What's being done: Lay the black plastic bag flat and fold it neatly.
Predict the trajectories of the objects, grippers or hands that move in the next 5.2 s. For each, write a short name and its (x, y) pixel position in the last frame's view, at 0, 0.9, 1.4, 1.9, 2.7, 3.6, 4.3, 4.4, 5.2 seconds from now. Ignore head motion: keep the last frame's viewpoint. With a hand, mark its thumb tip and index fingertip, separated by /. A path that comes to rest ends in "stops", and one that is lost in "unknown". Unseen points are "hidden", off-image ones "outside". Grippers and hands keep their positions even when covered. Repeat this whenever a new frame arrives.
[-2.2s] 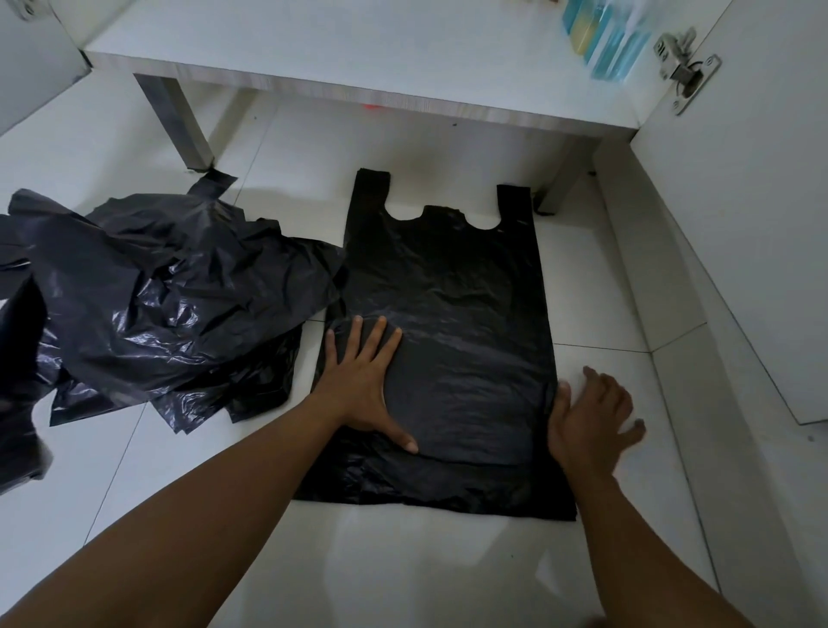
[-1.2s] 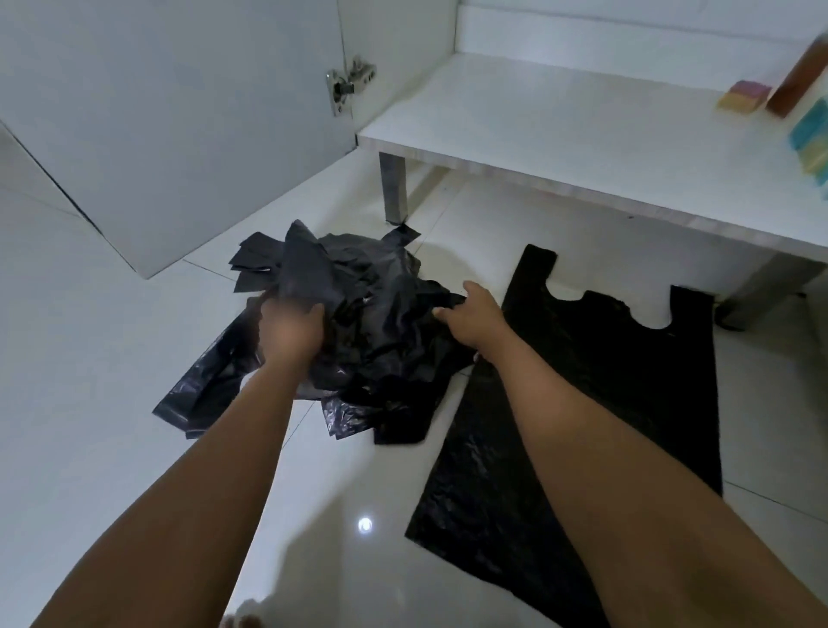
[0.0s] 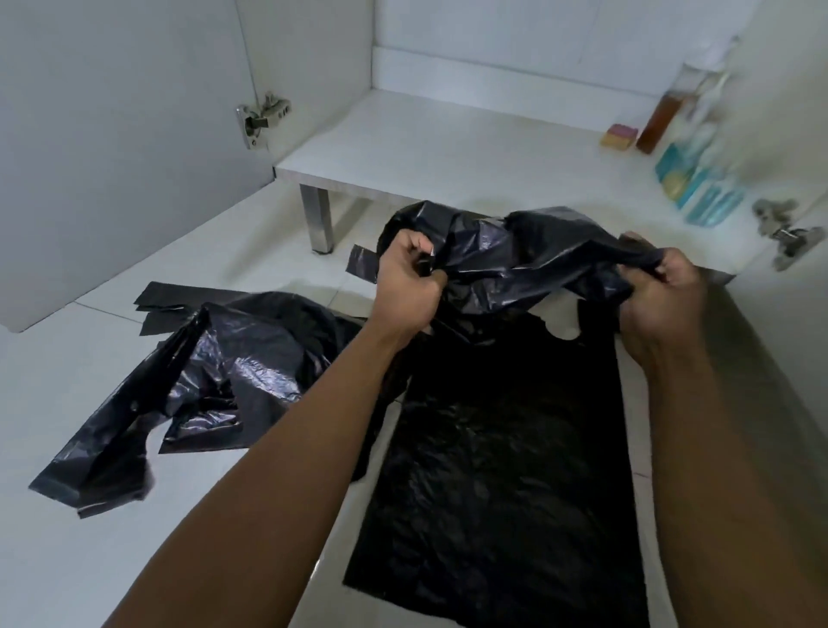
black plastic bag: (517, 259) (533, 446) (510, 462) (504, 466) (514, 465) (526, 447) (528, 369) (527, 370) (534, 381)
left hand: (434, 283)/(432, 259) (449, 417)/(438, 390) (445, 429)/(433, 396) (420, 443)/(424, 411) (511, 522)/(487, 452) (511, 406)/(486, 369) (511, 405)/(483, 370) (511, 406)/(484, 370) (518, 410)/(484, 371)
right hand: (614, 269)/(622, 248) (635, 513)/(642, 488) (541, 527)/(570, 435) (524, 519)/(556, 428) (599, 539)/(614, 528) (503, 362)/(501, 353) (460, 278)/(460, 280) (460, 271)/(462, 270) (497, 292)/(497, 290)

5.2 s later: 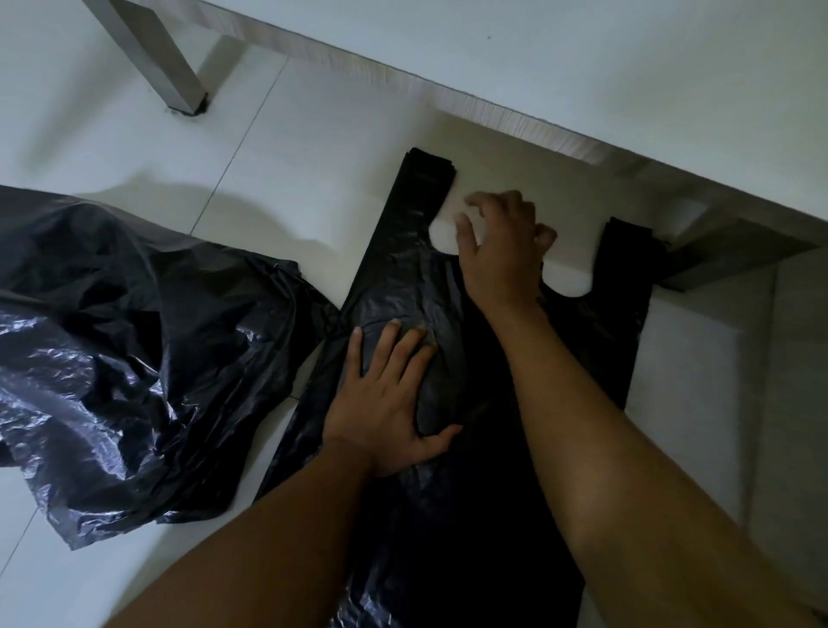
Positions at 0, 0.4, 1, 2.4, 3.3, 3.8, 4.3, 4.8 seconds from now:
black plastic bag: (472, 434) (475, 439) (446, 471) outside stops
black plastic bag: (129, 363) (129, 363) (129, 363) (152, 350) (39, 309) outside outside outside
left hand: (458, 424)/(427, 346) (459, 422)/(427, 347) (460, 421)/(431, 343) (80, 422)/(18, 400) outside outside outside outside
right hand: (465, 216)/(468, 208) (559, 235)/(565, 222) (578, 294)/(585, 280) (197, 369)/(230, 323) (94, 289)/(109, 338) outside/(44, 189) outside outside

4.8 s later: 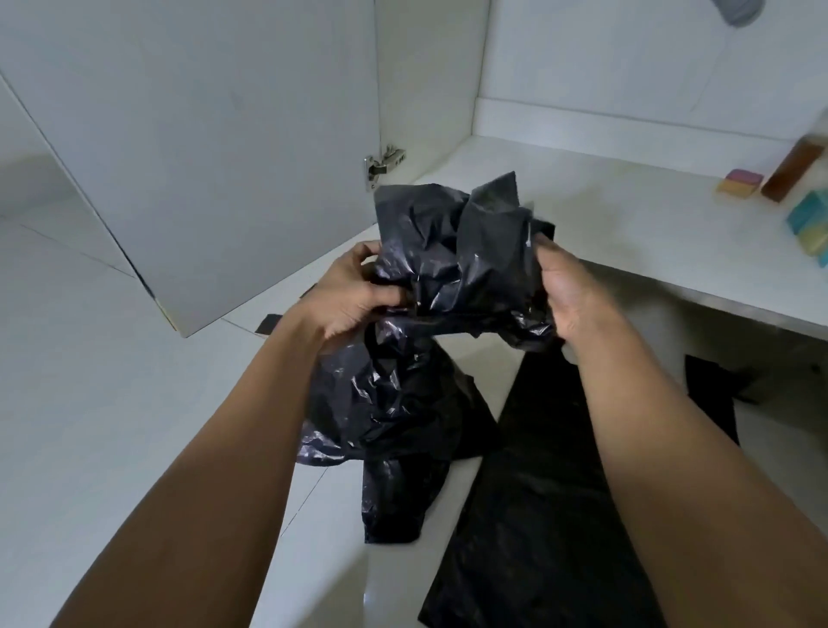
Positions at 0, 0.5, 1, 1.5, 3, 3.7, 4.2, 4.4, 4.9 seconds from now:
black plastic bag: (459, 265) (630, 413) (616, 517) (623, 510) (604, 531) (609, 524) (609, 518) (608, 514) (623, 485)
left hand: (413, 307)/(401, 264) (577, 445)/(545, 404) (534, 467)/(511, 465) (544, 458)/(535, 441) (591, 557)/(564, 494) (607, 623)/(571, 523) (591, 483)/(568, 439) (600, 494)/(564, 442) (599, 493)/(562, 442)
right hand: (501, 235)/(488, 241) (727, 406)/(692, 423) (727, 608)/(759, 597) (738, 572)/(767, 547) (642, 536)/(664, 524) (778, 625)/(808, 615) (604, 477)/(600, 466) (609, 436)/(606, 418) (547, 320)/(572, 345)

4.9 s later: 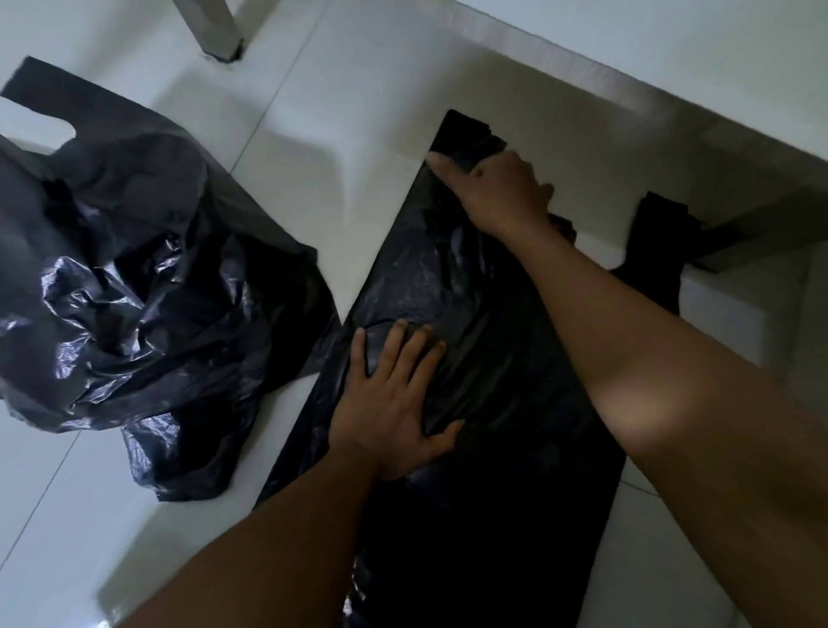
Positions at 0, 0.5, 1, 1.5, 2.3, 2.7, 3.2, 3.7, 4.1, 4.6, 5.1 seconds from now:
black plastic bag: (492, 408) (486, 402) (489, 396) (487, 408) (481, 420) (479, 421) (487, 419) (479, 417) (483, 416) (467, 432) (449, 479)
left hand: (460, 418)/(433, 343) (459, 418)/(434, 345) (461, 418)/(436, 344) (467, 429)/(433, 342) (469, 434)/(433, 343) (470, 431)/(433, 344) (471, 434)/(434, 345) (474, 436)/(435, 344) (474, 435)/(436, 343) (475, 446)/(438, 343) (454, 397)/(445, 334)
right hand: (427, 153)/(468, 197) (422, 176)/(464, 161) (482, 87)/(492, 74) (460, 170)/(469, 142) (654, 289)/(669, 300) (676, 238)/(679, 223) (580, 277)/(589, 270) (546, 307)/(559, 290) (648, 248)/(674, 227) (571, 251)/(592, 225) (455, 500)/(473, 450)

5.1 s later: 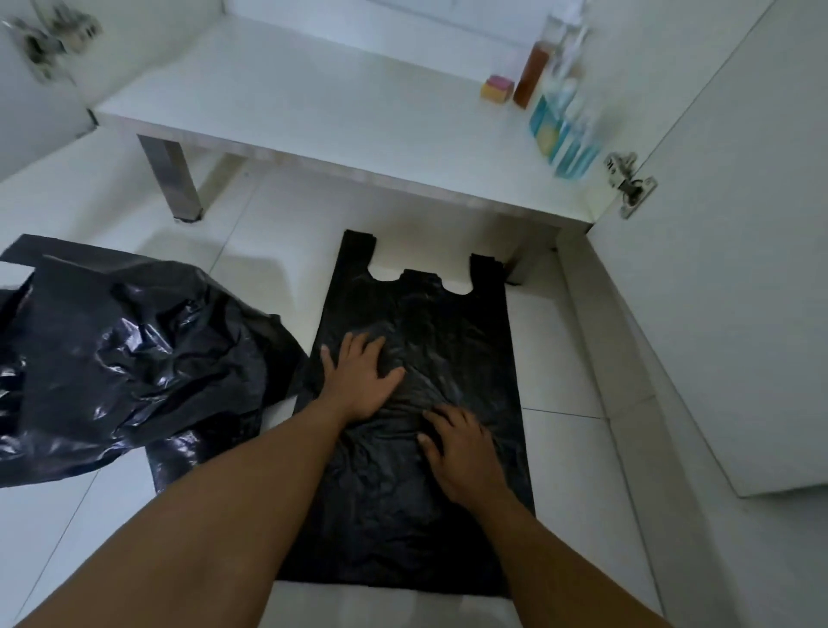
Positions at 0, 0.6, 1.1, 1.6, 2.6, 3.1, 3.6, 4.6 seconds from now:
black plastic bag: (136, 356) (136, 356) (159, 338) (159, 293) (433, 265) (431, 393) (427, 388) (426, 401)
left hand: (401, 365)/(383, 337) (350, 399)/(332, 363) (89, 380)/(64, 412) (68, 272)/(58, 254) (376, 293)/(331, 295) (391, 368)/(371, 372) (368, 347)/(362, 294) (362, 390)/(354, 370)
right hand: (423, 432)/(425, 413) (421, 370)/(421, 361) (216, 373)/(248, 358) (240, 250)/(234, 298) (483, 314)/(476, 315) (511, 402)/(520, 403) (508, 362)/(512, 355) (507, 415)/(505, 389)

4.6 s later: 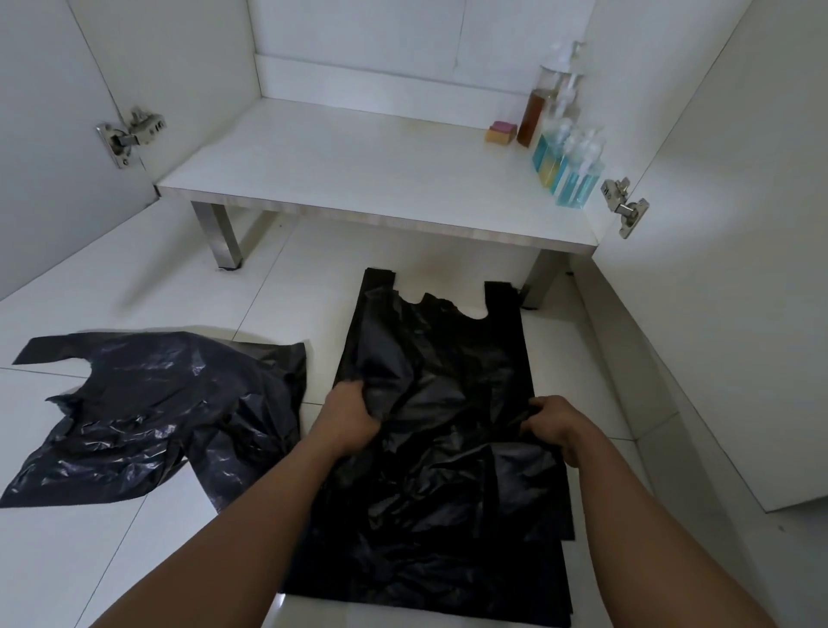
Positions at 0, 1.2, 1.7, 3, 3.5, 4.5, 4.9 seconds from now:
black plastic bag: (446, 427) (425, 460) (431, 448) (432, 444) (435, 436) (441, 385) (439, 395)
left hand: (380, 413)/(374, 395) (390, 458)/(364, 424) (430, 539)/(412, 453) (432, 504)/(406, 458) (419, 401)/(399, 377) (426, 403)/(400, 379) (431, 406)/(398, 379)
right hand: (523, 436)/(522, 411) (519, 423)/(538, 415) (478, 441)/(482, 420) (527, 446)/(541, 428) (424, 366)/(423, 363) (370, 257)/(379, 252) (365, 307)/(368, 297)

